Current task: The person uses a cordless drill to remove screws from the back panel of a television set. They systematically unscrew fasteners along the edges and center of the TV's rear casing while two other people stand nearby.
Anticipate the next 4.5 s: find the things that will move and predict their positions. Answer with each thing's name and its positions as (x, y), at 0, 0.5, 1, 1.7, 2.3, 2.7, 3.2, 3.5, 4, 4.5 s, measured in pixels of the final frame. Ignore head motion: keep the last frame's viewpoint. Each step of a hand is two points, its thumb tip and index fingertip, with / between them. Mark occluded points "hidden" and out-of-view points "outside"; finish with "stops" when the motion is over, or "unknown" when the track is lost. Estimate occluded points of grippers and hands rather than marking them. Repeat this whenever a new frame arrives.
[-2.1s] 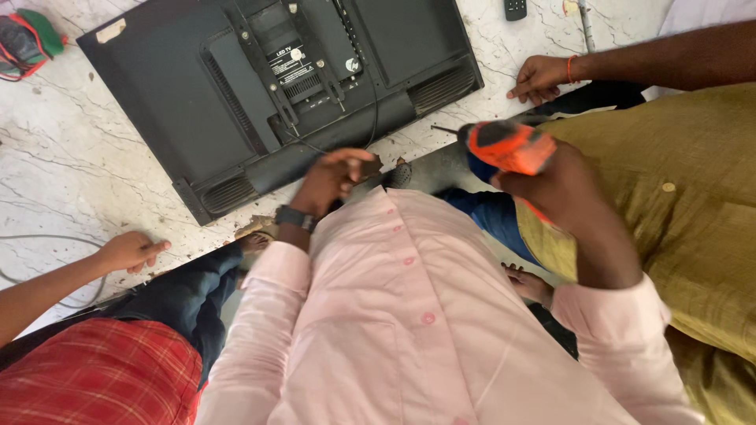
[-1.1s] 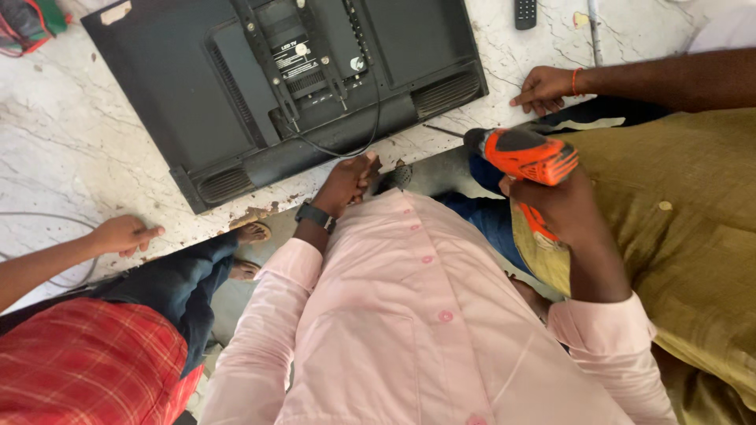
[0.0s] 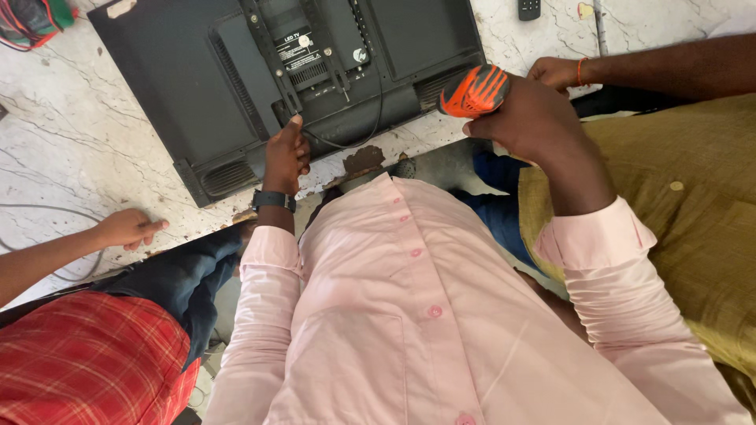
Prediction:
orange cordless drill: (475, 92) (477, 97) (520, 110) (460, 84) (458, 85) (457, 86) (454, 86) (458, 85) (455, 86) (423, 51)
left hand: (296, 117)/(293, 142) (298, 117)/(293, 143) (297, 120)/(307, 140) (310, 133)/(326, 136) stops
right hand: (478, 126)/(490, 111) (473, 138)/(487, 121) (501, 149)/(514, 118) (433, 118)/(443, 95) (432, 121)/(441, 106) (432, 122)/(440, 99) (430, 123)/(436, 99) (434, 122)/(439, 99) (428, 126)/(433, 99) (416, 97)/(404, 33)

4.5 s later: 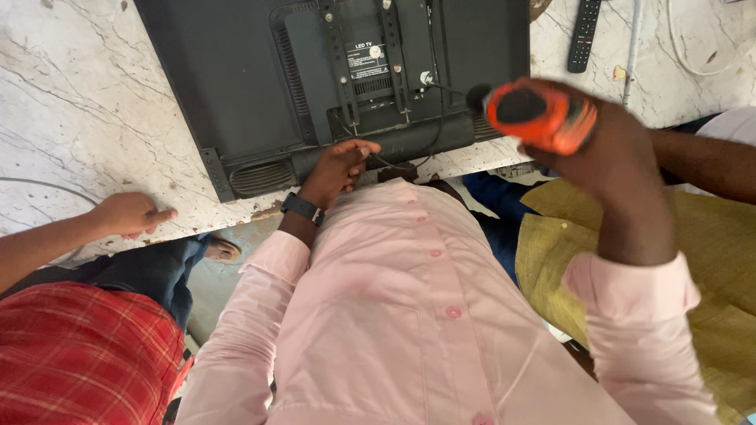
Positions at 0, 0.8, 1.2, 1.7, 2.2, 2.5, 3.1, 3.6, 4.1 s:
orange cordless drill: (537, 116) (550, 78) (608, 122) (594, 135) (564, 117) (565, 120) (546, 110) (554, 66) (616, 122)
left hand: (365, 147)/(376, 152) (396, 121)/(413, 119) (400, 78)/(429, 104) (388, 101)/(404, 105) (378, 123)/(391, 127) (379, 120)/(394, 125) (382, 121)/(396, 128) (384, 121)/(397, 129) (395, 100)/(415, 101)
right hand: (516, 154)/(523, 94) (515, 127)/(521, 90) (556, 161)/(560, 133) (551, 168)/(554, 137) (526, 150)/(537, 124) (526, 152)/(541, 124) (525, 143)/(533, 84) (520, 113)/(530, 78) (564, 163)/(574, 124)

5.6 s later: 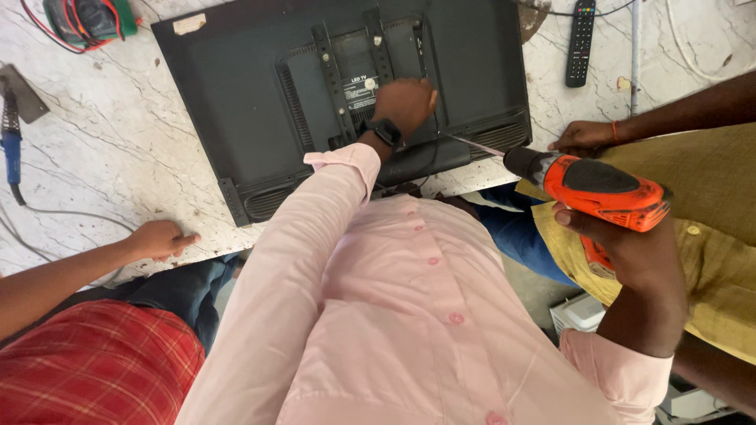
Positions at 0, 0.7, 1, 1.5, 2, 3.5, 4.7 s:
orange cordless drill: (600, 191) (611, 189) (604, 173) (502, 150) (486, 127) (249, 28) (430, 57)
left hand: (434, 93)/(419, 93) (427, 98)/(415, 106) (359, 106)/(371, 127) (317, 167)/(331, 162) (304, 157)/(327, 163) (312, 161)/(326, 179) (289, 82)/(313, 85)
right hand: (564, 216)/(571, 193) (570, 211)/(580, 191) (558, 196)/(566, 174) (483, 186)/(488, 154) (449, 157)/(457, 132) (258, 70)/(260, 34) (407, 103)/(404, 79)

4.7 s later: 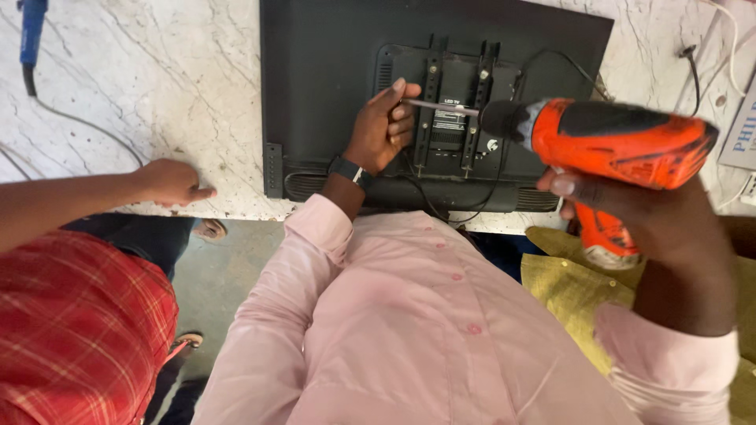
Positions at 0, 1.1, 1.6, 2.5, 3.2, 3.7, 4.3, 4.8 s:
orange cordless drill: (614, 144) (593, 104) (592, 68) (594, 51) (585, 79) (587, 84) (580, 87) (579, 87)
left hand: (397, 80)/(415, 91) (393, 168)/(403, 171) (399, 169)/(407, 176) (400, 169)/(410, 175) (410, 142)/(419, 150) (394, 164)/(403, 178) stops
right hand: (569, 172)/(567, 146) (556, 129)/(569, 95) (549, 111)/(557, 71) (557, 98)/(564, 59) (554, 122)/(558, 91) (551, 120)/(562, 90) stops

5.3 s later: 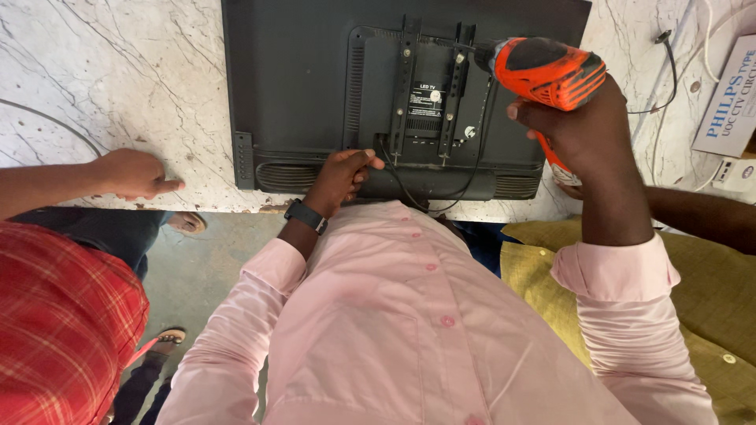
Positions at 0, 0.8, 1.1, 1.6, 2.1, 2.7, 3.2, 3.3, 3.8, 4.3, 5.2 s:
orange cordless drill: (547, 73) (544, 74) (552, 52) (567, 62) (635, 206) (616, 174) (597, 166) (597, 168) (611, 152) (641, 75) (651, 96)
left hand: (369, 152)/(379, 169) (370, 152)/(379, 168) (369, 152)/(378, 169) (370, 152)/(379, 168) (452, 57)/(471, 90) (373, 157)/(382, 163) (370, 170)/(377, 180) (369, 172)/(377, 181) (372, 172)/(377, 181) (372, 172)/(379, 179) (412, 143)/(409, 171)
right hand: (516, 112)/(528, 73) (516, 110)/(525, 75) (515, 101)/(524, 65) (540, 111)/(550, 70) (585, 223)/(592, 192) (579, 193)/(593, 172) (559, 183)/(573, 164) (558, 186)/(574, 166) (569, 170)/(598, 129) (607, 114)/(610, 75) (606, 136)/(614, 96)

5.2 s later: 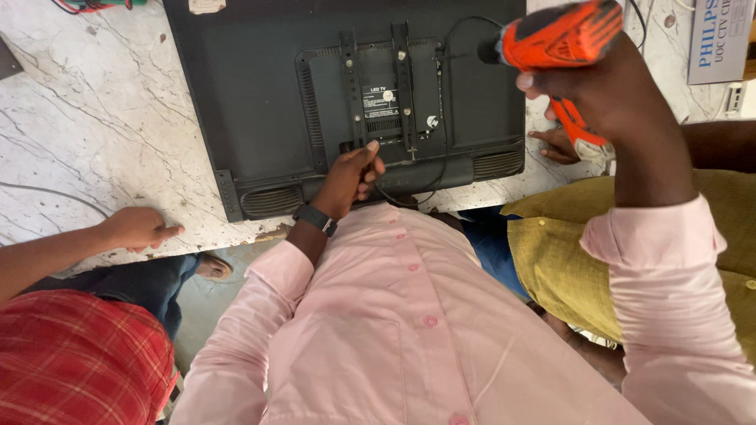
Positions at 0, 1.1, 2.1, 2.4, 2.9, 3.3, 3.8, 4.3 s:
orange cordless drill: (558, 38) (560, 76) (544, 73) (544, 26) (533, 19) (546, 16) (617, 54) (631, 154)
left hand: (372, 144)/(376, 171) (359, 167)/(345, 184) (359, 170)/(343, 191) (359, 169)/(347, 188) (359, 170)/(344, 190) (360, 169)/(349, 189) (387, 123)/(404, 127) (419, 90)/(431, 102)
right hand: (528, 87)/(527, 47) (523, 108)/(535, 79) (512, 106)/(528, 72) (523, 77)/(534, 37) (514, 49)/(519, 25) (520, 51)/(524, 25) (572, 101)/(575, 68) (584, 187)/(578, 165)

